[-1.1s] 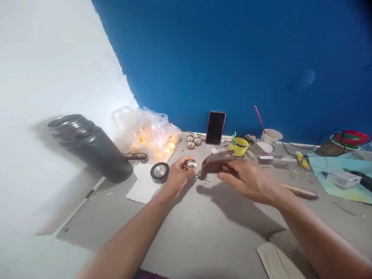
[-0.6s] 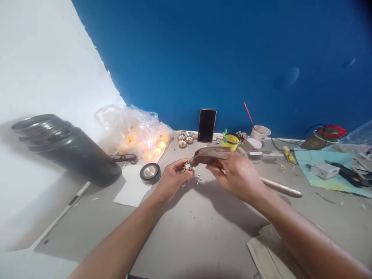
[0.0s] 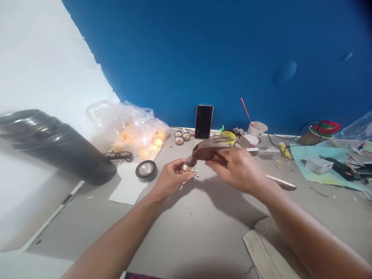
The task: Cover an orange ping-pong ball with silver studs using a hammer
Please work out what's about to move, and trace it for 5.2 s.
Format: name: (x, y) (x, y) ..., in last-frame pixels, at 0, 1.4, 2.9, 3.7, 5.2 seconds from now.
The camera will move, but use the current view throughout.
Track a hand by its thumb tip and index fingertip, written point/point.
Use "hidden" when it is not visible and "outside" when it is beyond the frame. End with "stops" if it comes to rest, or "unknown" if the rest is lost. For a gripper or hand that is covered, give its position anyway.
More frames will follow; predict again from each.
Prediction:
claw hammer with wooden handle: (235, 161) (211, 202) stops
silver-studded ping-pong ball: (187, 167) (180, 164) (191, 169) stops
left hand: (198, 176)/(196, 166) (189, 168)/(186, 161) (199, 174)/(194, 164) stops
right hand: (210, 160)/(212, 162) (202, 177)/(200, 178) (198, 171)/(199, 170) (197, 171)/(199, 171) (205, 161)/(209, 166)

